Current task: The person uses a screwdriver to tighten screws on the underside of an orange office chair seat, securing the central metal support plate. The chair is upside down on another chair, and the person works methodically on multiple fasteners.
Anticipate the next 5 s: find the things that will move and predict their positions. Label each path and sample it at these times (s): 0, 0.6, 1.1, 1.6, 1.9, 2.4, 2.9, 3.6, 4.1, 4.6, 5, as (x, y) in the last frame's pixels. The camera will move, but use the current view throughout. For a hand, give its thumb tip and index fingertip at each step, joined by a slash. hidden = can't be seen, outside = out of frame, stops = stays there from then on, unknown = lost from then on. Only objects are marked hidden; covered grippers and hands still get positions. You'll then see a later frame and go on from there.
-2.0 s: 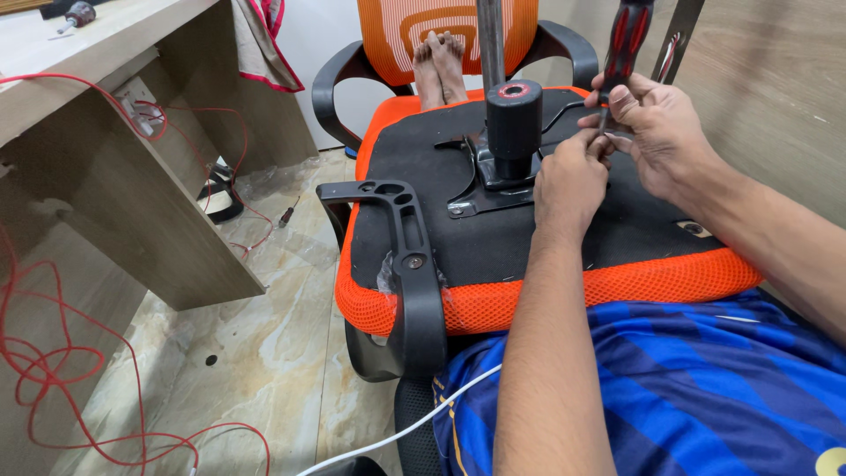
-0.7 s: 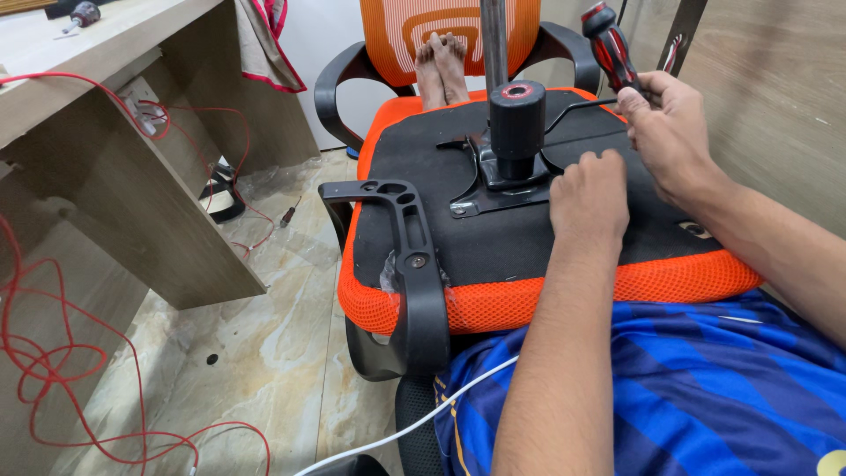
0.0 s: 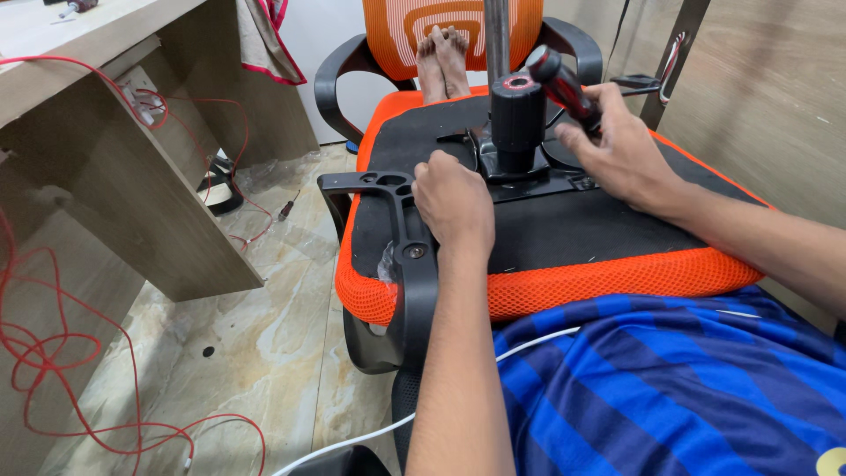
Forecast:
red and black screwdriver: (574, 100) (559, 163) (566, 165) (570, 165) (563, 161) (571, 151) (566, 83) (516, 86) (504, 90) (480, 81) (482, 78)
left hand: (463, 159)/(462, 160) (329, 244)/(340, 231) (348, 241)/(355, 231) (349, 240)/(354, 235) (338, 220)/(350, 221) (382, 163)/(394, 161) (463, 156)/(464, 155) (465, 158)/(462, 165) (462, 161)/(469, 161) (491, 166)/(474, 156) (490, 170)/(475, 168)
right hand: (564, 133)/(583, 105) (537, 185)/(541, 146) (545, 187)/(548, 149) (549, 186)/(545, 156) (545, 182)/(546, 149) (560, 173)/(566, 162) (554, 95)/(545, 87) (510, 96)/(500, 95) (491, 100)/(480, 100) (468, 110)/(461, 102) (472, 98)/(465, 86)

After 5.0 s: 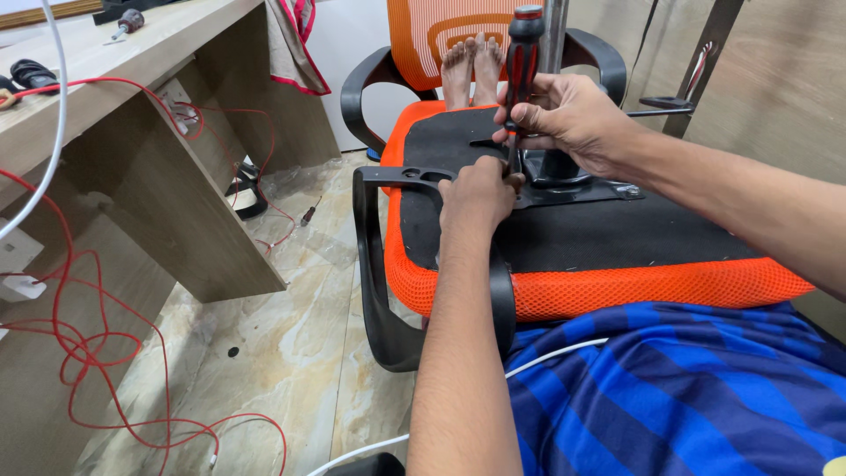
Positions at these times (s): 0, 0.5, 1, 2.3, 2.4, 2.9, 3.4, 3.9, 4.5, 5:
right hand: (510, 109)/(501, 98) (507, 111)/(510, 94) (510, 111)/(502, 87) (510, 106)/(506, 93) (511, 111)/(505, 96) (509, 107)/(508, 82) (507, 114)/(502, 91) (506, 111)/(506, 89) (515, 101)/(513, 64) (518, 98)/(520, 60)

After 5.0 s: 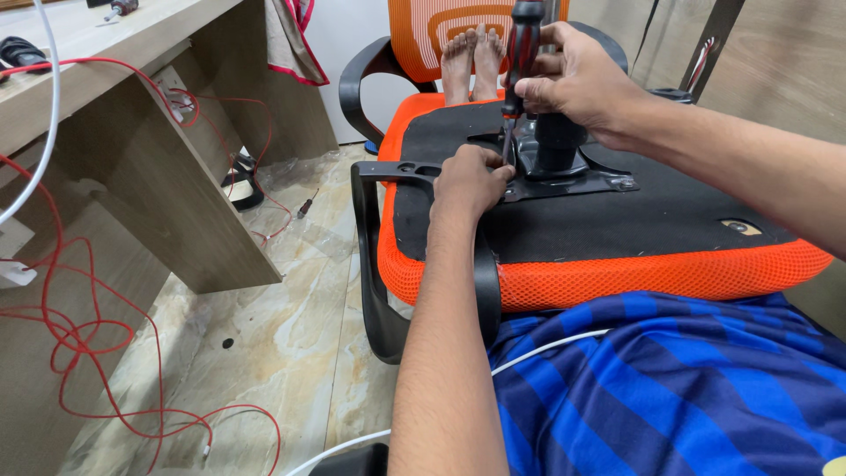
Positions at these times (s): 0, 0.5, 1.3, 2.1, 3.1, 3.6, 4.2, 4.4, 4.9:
left hand: (513, 171)/(507, 166) (515, 171)/(498, 177) (512, 177)/(495, 176) (507, 173)/(493, 163) (512, 181)/(490, 174) (513, 179)/(489, 171) (508, 183)/(488, 176) (508, 182)/(488, 175) (510, 181)/(492, 170)
right hand: (519, 85)/(522, 46) (514, 84)/(509, 41) (507, 98)/(504, 65) (501, 109)/(498, 77) (499, 106)/(500, 86) (499, 105)/(502, 75) (503, 101)/(506, 62) (506, 102)/(506, 64) (500, 100)/(498, 85)

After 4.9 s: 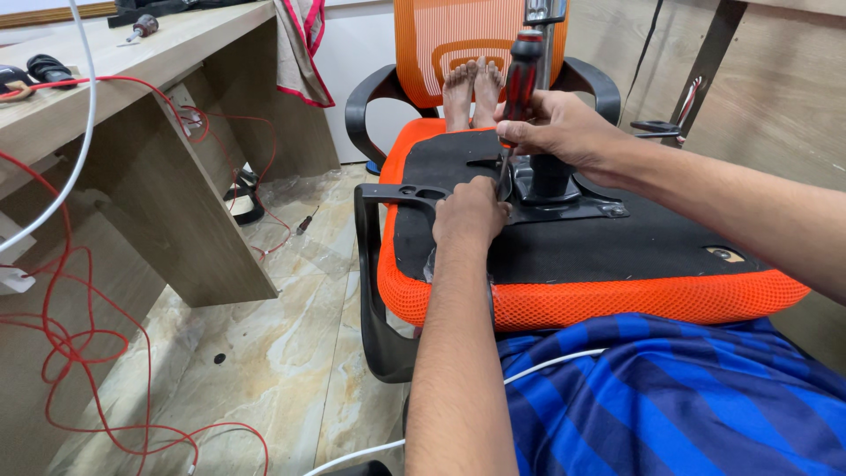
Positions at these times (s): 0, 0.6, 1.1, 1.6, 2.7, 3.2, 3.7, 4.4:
right hand: (501, 130)/(499, 116) (503, 127)/(499, 107) (502, 124)/(501, 110) (503, 124)/(501, 111) (502, 117)/(500, 109) (504, 121)/(502, 111) (501, 122)/(500, 105) (516, 111)/(512, 94)

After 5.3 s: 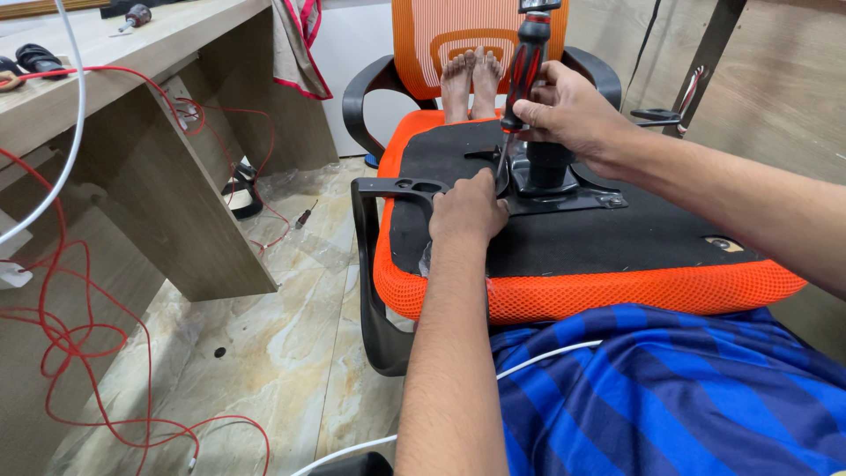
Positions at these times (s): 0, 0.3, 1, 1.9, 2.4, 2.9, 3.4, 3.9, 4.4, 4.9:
left hand: (505, 205)/(490, 195) (503, 204)/(491, 197) (504, 205)/(492, 203) (497, 193)/(495, 182) (504, 192)/(490, 183) (499, 192)/(492, 189) (501, 193)/(490, 188) (499, 187)/(492, 178) (499, 185)/(499, 178) (501, 183)/(502, 179)

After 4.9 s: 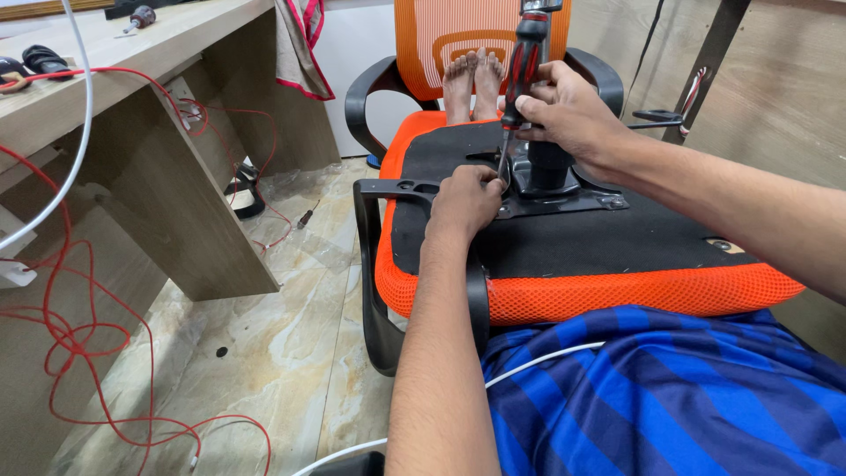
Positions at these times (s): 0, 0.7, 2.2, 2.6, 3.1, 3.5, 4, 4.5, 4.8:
right hand: (519, 97)/(519, 78) (507, 101)/(516, 76) (512, 100)/(515, 76) (507, 105)/(508, 85) (510, 98)/(514, 80) (503, 106)/(506, 84) (501, 109)/(504, 89) (495, 115)/(497, 106) (509, 106)/(510, 86)

